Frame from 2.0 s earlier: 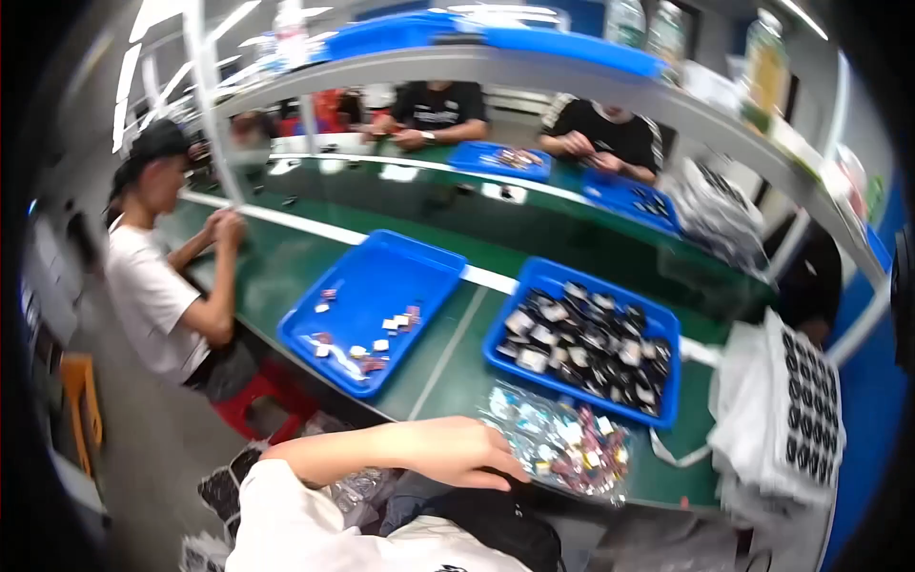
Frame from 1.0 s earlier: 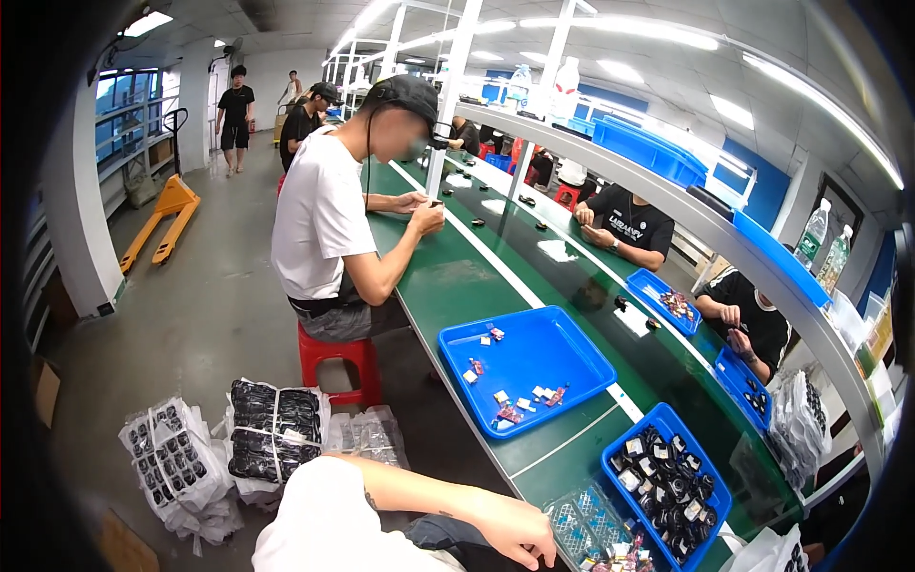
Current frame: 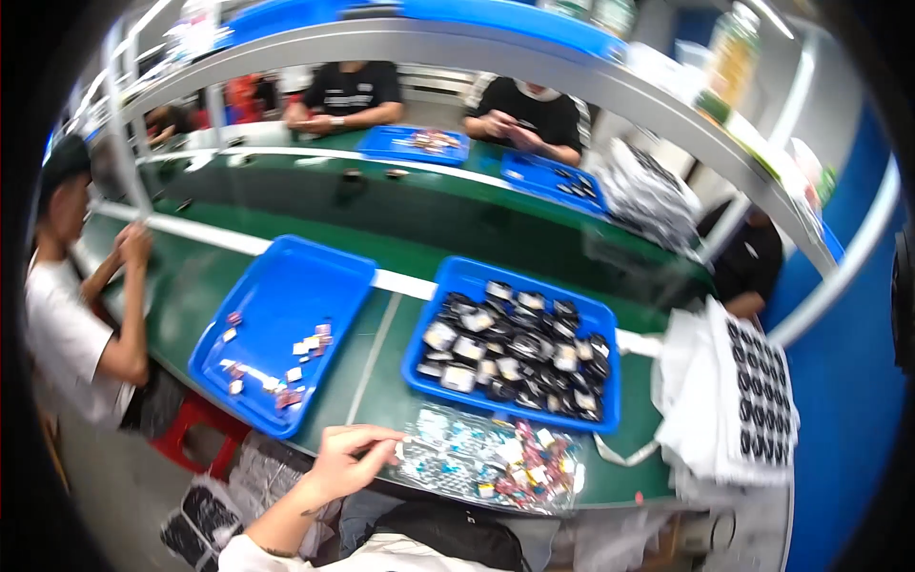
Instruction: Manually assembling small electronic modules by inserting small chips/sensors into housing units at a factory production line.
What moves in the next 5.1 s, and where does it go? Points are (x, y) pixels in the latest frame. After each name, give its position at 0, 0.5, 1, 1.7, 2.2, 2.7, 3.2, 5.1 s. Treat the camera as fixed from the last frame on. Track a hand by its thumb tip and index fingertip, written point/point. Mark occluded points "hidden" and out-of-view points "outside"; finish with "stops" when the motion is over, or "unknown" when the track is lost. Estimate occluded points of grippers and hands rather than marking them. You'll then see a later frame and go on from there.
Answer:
left hand: (390, 443)/(400, 438) (363, 419)/(364, 412) (364, 417)/(365, 407) (379, 414)/(361, 434) (378, 408)/(362, 420) (374, 424)/(359, 451) (412, 427)/(397, 449) (415, 420)/(401, 441)
right hand: (734, 518)/(731, 512) outside outside (735, 488)/(743, 484) (610, 439)/(610, 466) (613, 443)/(620, 467) (629, 403)/(637, 425) (622, 412)/(630, 435)

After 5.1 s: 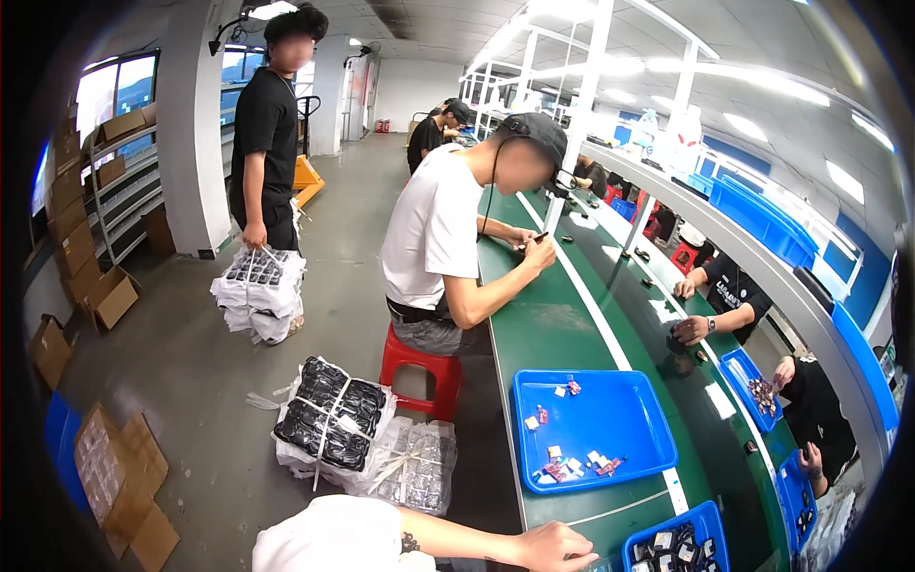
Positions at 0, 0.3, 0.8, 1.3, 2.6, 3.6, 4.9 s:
left hand: (589, 558)/(564, 557) (581, 559)/(558, 557) (565, 545)/(542, 547) (558, 538)/(535, 540) (565, 534)/(541, 538) stops

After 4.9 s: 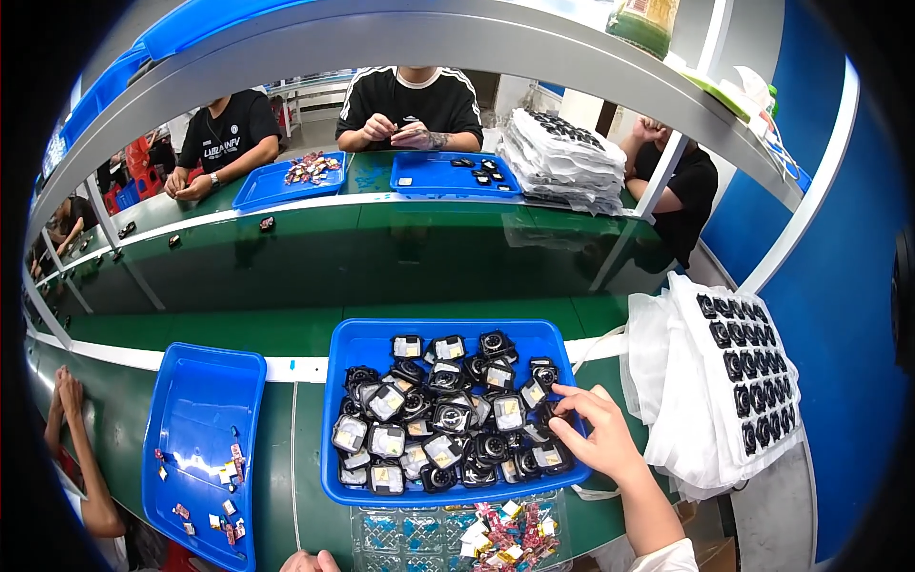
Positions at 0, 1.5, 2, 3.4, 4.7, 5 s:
red circuit board with battery: hidden hidden hidden (497, 525) (512, 396) (532, 408)
left hand: (321, 552)/(325, 570) (329, 548)/outside (334, 546)/(335, 569) (333, 545)/(333, 571) (496, 404)/(486, 389) (508, 428)/(503, 417)
right hand: (555, 425)/(561, 412) (679, 359)/(713, 347) (537, 531)/(528, 517) (510, 529)/(499, 517) (511, 380)/(523, 300) (535, 404)/(551, 376)

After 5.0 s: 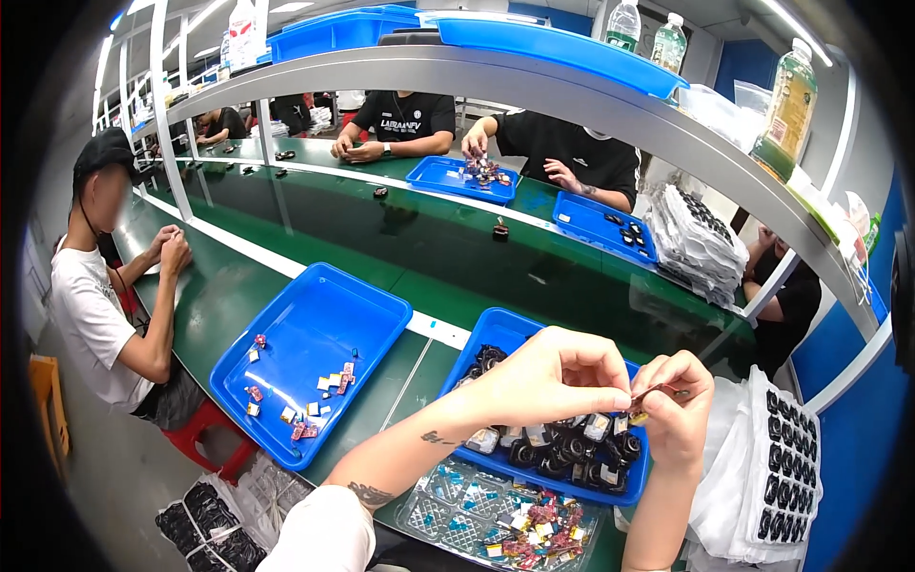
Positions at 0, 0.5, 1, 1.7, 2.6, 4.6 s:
red circuit board with battery: (642, 398) (624, 374) (624, 371) (612, 378) (601, 354) (592, 363)
left hand: (624, 404)/(621, 397) (613, 388)/(602, 378) (597, 372)/(611, 352) (613, 382)/(609, 374) (581, 317)/(579, 318) (601, 343)/(599, 348)
right hand: (644, 396)/(659, 382) (629, 379)/(635, 360) (625, 384)/(625, 363) (636, 368)/(644, 353) (508, 497)/(493, 479) (601, 387)/(621, 330)

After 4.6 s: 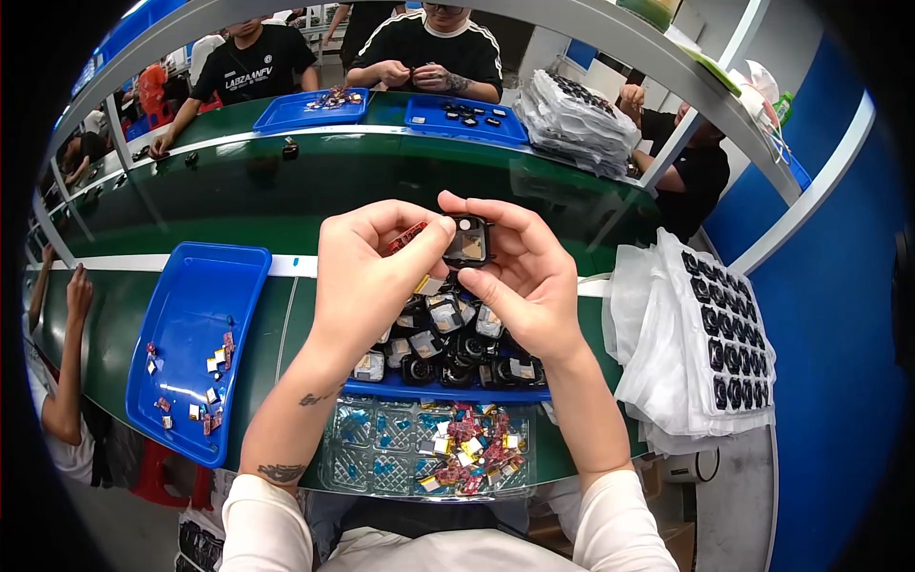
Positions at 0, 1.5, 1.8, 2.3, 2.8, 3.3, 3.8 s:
red circuit board with battery: (407, 239) (519, 252) (551, 241) (368, 181) (320, 242) stops
black square housing: (466, 240) (529, 248) (565, 242) (372, 177) (319, 243) stops
left hand: (447, 221)/(449, 229) (482, 256)/(471, 264) (476, 241)/(462, 250) (328, 176)/(323, 186) (325, 191)/(304, 207) (439, 443)/(443, 425) (439, 436)/(453, 421)
right hand: (463, 274)/(468, 201) (506, 245)/(528, 232) (495, 243)/(518, 227) (519, 237)/(526, 223) (514, 255)/(513, 249) (635, 520)/(646, 534) (688, 537)/(678, 539)

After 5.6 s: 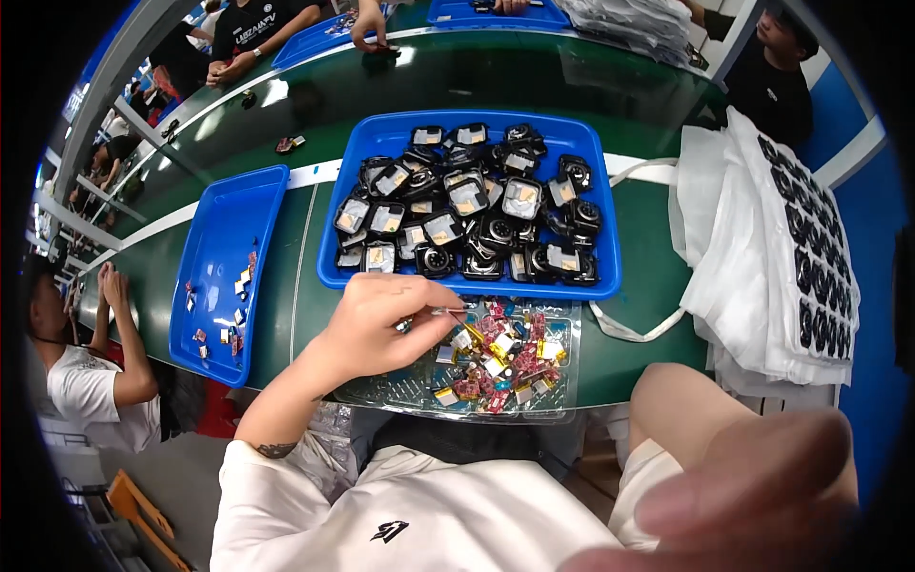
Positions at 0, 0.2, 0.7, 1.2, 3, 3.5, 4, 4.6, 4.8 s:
red circuit board with battery: (450, 313) (429, 280) (416, 259) (424, 260) (440, 265) (438, 268) (455, 268) (500, 136) (494, 146)
left hand: (448, 317)/(451, 307) (428, 281)/(428, 271) (418, 262)/(415, 256) (425, 266)/(423, 260) (439, 272)/(437, 263) (435, 275)/(434, 268) (451, 274)/(448, 267) (499, 176)/(484, 161) (491, 166)/(491, 142)
right hand: (646, 530)/(673, 540) outside/(762, 558) unknown

